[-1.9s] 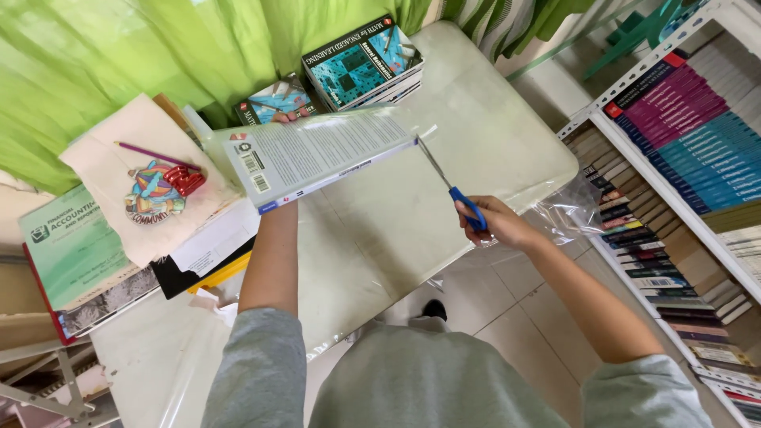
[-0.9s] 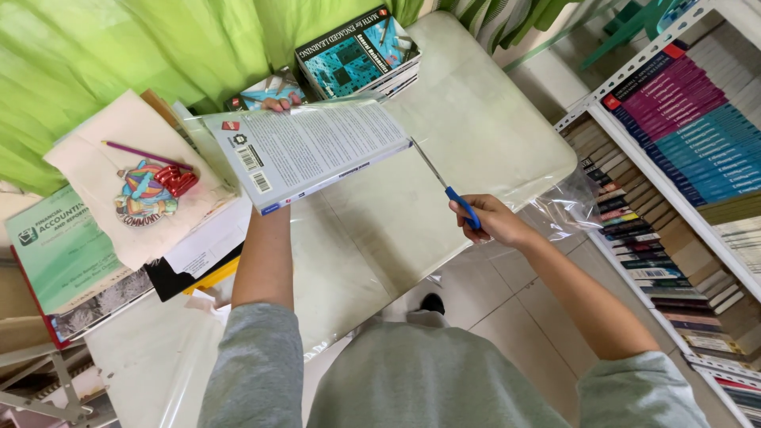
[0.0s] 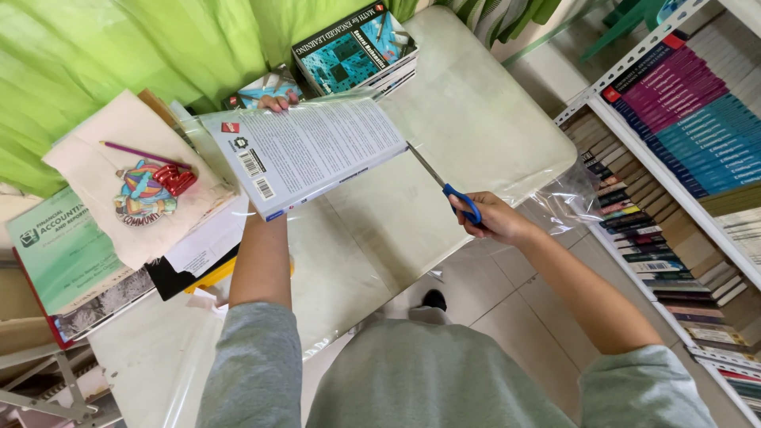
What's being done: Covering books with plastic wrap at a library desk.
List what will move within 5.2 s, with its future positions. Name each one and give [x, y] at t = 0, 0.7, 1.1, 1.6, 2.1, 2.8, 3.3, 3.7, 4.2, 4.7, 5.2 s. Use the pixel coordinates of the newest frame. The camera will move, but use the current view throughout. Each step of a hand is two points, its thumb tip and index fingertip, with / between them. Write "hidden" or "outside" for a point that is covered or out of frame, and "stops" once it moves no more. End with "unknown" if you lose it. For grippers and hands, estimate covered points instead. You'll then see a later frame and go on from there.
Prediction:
plastic-covered math textbook: [309, 155] [318, 169] [323, 191] [336, 201] [337, 198] [343, 194] [326, 191] [341, 204] [362, 212] [364, 203] [367, 190]
blue-handled scissors: [446, 187] [463, 132] [430, 133] [416, 142] [457, 135] [473, 136] [494, 135] [457, 130] [440, 170] [454, 165] [458, 156]
left hand: [248, 121]/[275, 112] [263, 141]/[281, 139] [273, 167]/[291, 163] [291, 182]/[300, 175] [290, 181]/[304, 171] [295, 178]/[311, 168] [279, 187]/[292, 179] [291, 191]/[305, 181] [319, 205]/[327, 205] [354, 219]/[357, 205] [363, 220]/[366, 207]
right hand: [454, 197]/[464, 220] [441, 159]/[447, 158] [422, 170]/[435, 166] [430, 172]/[438, 167] [437, 170]/[446, 167] [446, 167]/[457, 165] [480, 164]/[488, 163] [461, 158]/[481, 158] [444, 193]/[458, 184] [471, 169]/[471, 174] [407, 185]/[406, 159]

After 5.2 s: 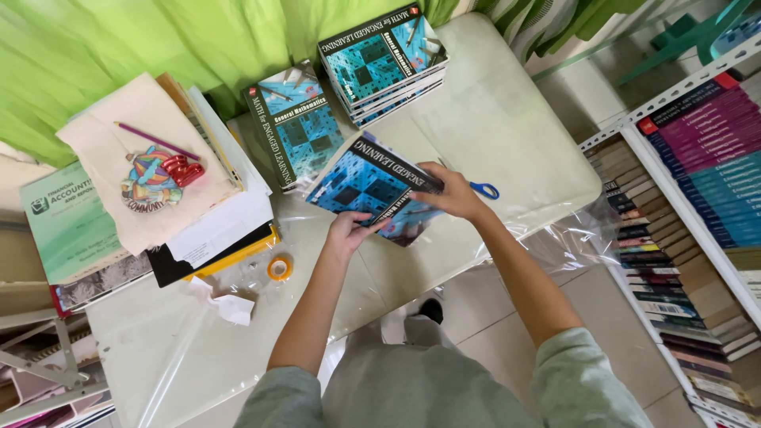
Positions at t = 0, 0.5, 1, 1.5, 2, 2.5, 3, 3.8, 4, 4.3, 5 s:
plastic-covered math textbook: [376, 188] [406, 188] [405, 164] [424, 201] [394, 226] [399, 229] [360, 212] [357, 205] stops
left hand: [368, 217]/[373, 204] [384, 208]/[383, 201] [415, 180]/[408, 176] [424, 237]/[417, 238] [409, 238]/[410, 228] [393, 227]/[392, 212] [313, 185]/[318, 184] [398, 237]/[407, 211] [396, 235]/[411, 202] [400, 223]/[425, 198] [412, 224]/[434, 205]
right hand: [417, 191]/[420, 163] [438, 189]/[439, 174] [445, 180]/[445, 171] [443, 202]/[445, 183] [417, 214]/[418, 200] [431, 234]/[440, 217] [423, 235]/[427, 225] [422, 226]/[422, 229] [431, 203]/[434, 204] [437, 194]/[441, 193] [446, 195]/[445, 188]

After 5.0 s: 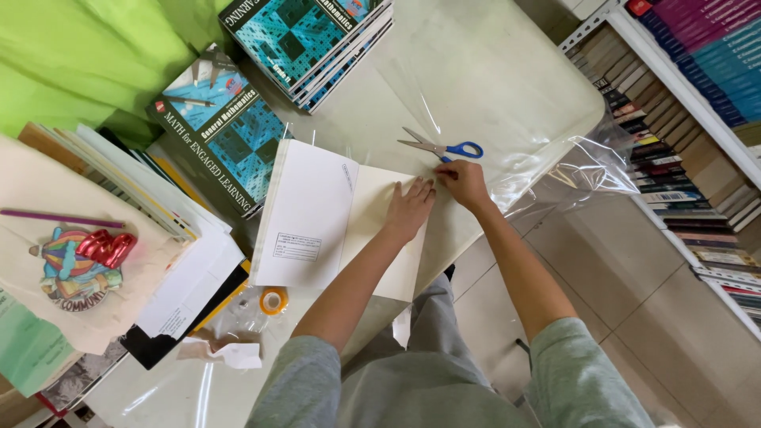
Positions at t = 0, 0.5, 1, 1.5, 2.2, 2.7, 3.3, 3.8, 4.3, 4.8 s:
left hand: [412, 218]/[431, 190] [401, 238]/[430, 188] stops
right hand: [441, 176]/[439, 168] [439, 178]/[438, 164] [436, 177]/[438, 162] [436, 186]/[436, 163] [433, 182]/[430, 158] [442, 185]/[446, 159] [439, 184]/[448, 157] [439, 187]/[440, 163] [437, 191]/[437, 166] [433, 176]/[438, 165]

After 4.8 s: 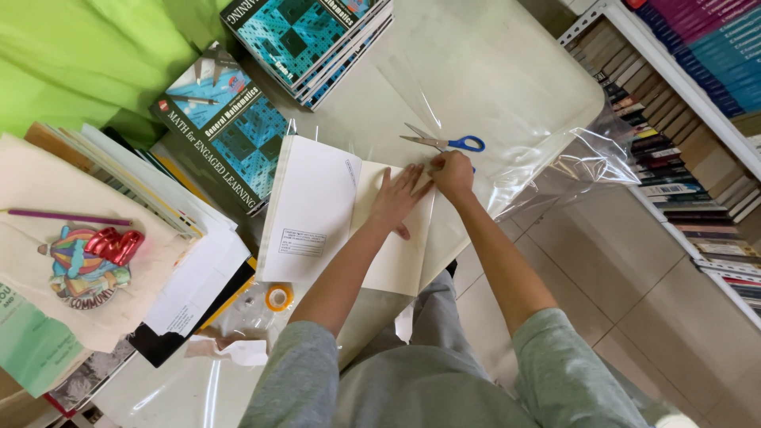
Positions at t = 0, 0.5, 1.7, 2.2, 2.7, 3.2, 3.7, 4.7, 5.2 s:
plastic-covered math textbook: [350, 216] [351, 221] [355, 219] [352, 218] [355, 217] [357, 217] [359, 216] [365, 220] [362, 223]
left hand: [401, 239]/[431, 178] [381, 156]/[391, 143] [381, 183]/[384, 180] [396, 185]/[401, 168] [405, 193]/[411, 174] [413, 205]/[426, 187] [407, 205]/[429, 188] [413, 223]/[429, 201] [412, 231]/[434, 211]
right hand: [431, 172]/[436, 160] [435, 175]/[435, 172] [435, 186]/[436, 183] [435, 189]/[432, 180] [436, 191]/[436, 185] [439, 194]/[444, 181] [441, 197]/[442, 178] [451, 199]/[455, 193] [454, 235]/[455, 225]

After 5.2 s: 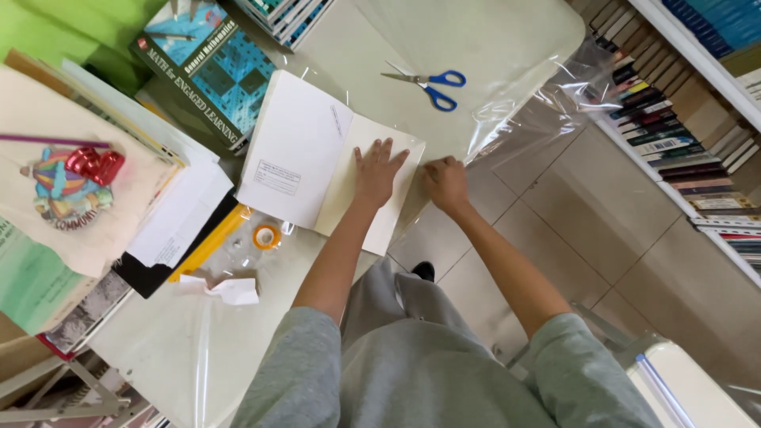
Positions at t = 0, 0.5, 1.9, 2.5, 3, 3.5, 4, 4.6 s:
strip of clear tape: hidden hidden hidden hidden hidden hidden [454, 144] [389, 137]
left hand: [384, 172]/[405, 150] [381, 181]/[408, 156] [398, 205]/[409, 157] [398, 206]/[409, 157] [404, 216]/[408, 156] [405, 217]/[407, 156] [404, 209]/[407, 156] [387, 149]/[382, 123]
right hand: [425, 173]/[427, 164] [410, 229]/[408, 228] [429, 209]/[424, 208] [423, 213]/[420, 211] [432, 210]/[433, 215] [439, 182]/[440, 188] [459, 132]/[459, 138] [397, 135]/[402, 139]

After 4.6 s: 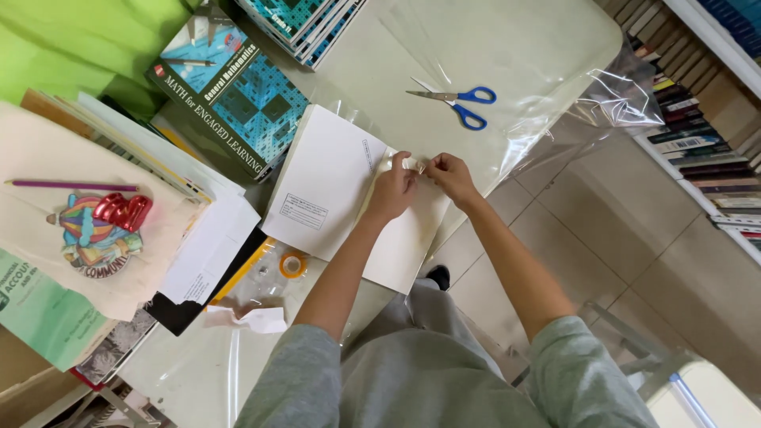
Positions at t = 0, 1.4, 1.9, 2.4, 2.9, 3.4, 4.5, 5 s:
left hand: [415, 180]/[409, 154] [411, 168]/[403, 169] [406, 164]/[400, 165] [406, 171]/[402, 173] [408, 174]/[404, 176] [405, 170]/[406, 169] [394, 168]/[395, 163] [400, 172]/[396, 160]
right hand: [424, 164]/[429, 167] [425, 179]/[436, 182] [423, 179]/[435, 181] [424, 179]/[436, 180] [425, 181]/[436, 183] [425, 177]/[436, 178] [432, 194]/[403, 176] [440, 206]/[424, 189]

